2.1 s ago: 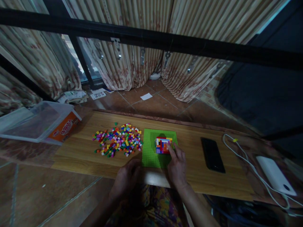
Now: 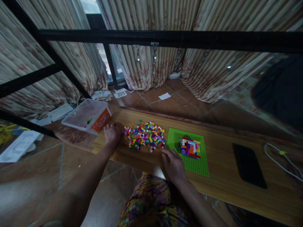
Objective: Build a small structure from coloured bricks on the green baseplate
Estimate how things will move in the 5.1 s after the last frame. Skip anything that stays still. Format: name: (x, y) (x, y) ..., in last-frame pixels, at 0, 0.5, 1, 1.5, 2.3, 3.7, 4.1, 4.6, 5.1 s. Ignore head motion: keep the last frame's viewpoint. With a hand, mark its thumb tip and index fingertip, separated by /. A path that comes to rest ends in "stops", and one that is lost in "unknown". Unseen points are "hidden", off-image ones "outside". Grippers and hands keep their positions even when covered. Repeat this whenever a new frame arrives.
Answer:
small orange brick: hidden hidden hidden hidden hidden hidden hidden (157, 145) (206, 147)
right hand: (165, 155)/(160, 152) (158, 149)/(154, 146) (140, 150)/(138, 150) (143, 148)/(141, 147) (131, 147)/(131, 149) (132, 144)/(134, 146) (131, 143)/(132, 144) (159, 147)/(155, 147) (207, 146)/(205, 149)

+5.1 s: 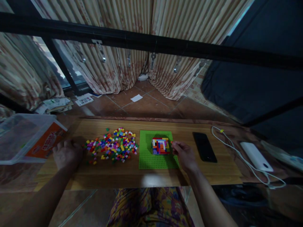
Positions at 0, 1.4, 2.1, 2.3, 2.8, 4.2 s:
small orange brick: (172, 143) (166, 142) (167, 141) (167, 140) (167, 141) hidden
right hand: (173, 143)/(172, 145) (166, 142)/(167, 144) (167, 140)/(168, 141) (167, 140)/(167, 141) (167, 140)/(167, 141) (116, 168)/(113, 170)

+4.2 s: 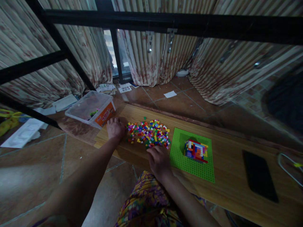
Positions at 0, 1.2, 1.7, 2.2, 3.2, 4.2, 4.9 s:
small red brick: hidden hidden (150, 131) (153, 132) (192, 149) (208, 147) (210, 145)
right hand: (149, 152)/(146, 153) (139, 135)/(138, 136) (148, 132)/(148, 133) (153, 131)/(153, 131) (192, 152)/(190, 151) (211, 147)/(206, 146) (210, 144)/(208, 145)

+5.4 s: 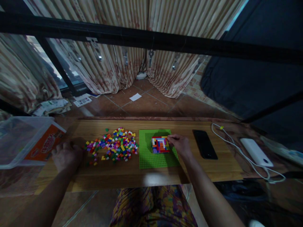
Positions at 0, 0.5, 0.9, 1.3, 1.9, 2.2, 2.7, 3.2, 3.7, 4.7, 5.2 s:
small blue brick: hidden hidden hidden hidden hidden hidden (132, 147) (131, 148) (131, 148) (165, 145) (169, 140)
right hand: (167, 137)/(167, 138) (172, 137)/(170, 138) (162, 150)/(166, 137) (157, 152)/(158, 136) (162, 150)/(161, 135) (153, 149)/(152, 139) (134, 147)/(132, 147) (132, 149)/(128, 147) (131, 149)/(130, 148) (166, 147)/(165, 144) (170, 141)/(169, 140)

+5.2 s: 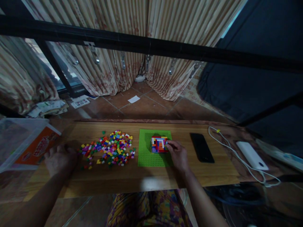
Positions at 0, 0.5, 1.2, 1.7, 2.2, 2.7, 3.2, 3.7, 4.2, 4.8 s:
small pink brick: hidden hidden hidden hidden hidden hidden (132, 154) (140, 148) (170, 143) (168, 141)
right hand: (167, 145)/(166, 143) (166, 145)/(165, 142) (167, 141)/(167, 139) (166, 141)/(166, 140) (178, 138)/(176, 140) (142, 156)/(138, 156) (136, 151)/(131, 151) (142, 151)/(138, 150) (171, 141)/(171, 141) (169, 142)/(166, 141)

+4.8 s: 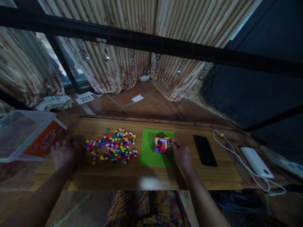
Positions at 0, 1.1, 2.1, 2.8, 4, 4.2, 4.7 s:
small dark red brick: hidden hidden hidden hidden (134, 156) (133, 155) (165, 150)
right hand: (173, 142)/(170, 142) (172, 142)/(171, 142) (170, 142)/(171, 141) (165, 146)/(164, 146) (136, 157)/(133, 158) (135, 156)/(133, 158) (166, 152)/(163, 150)

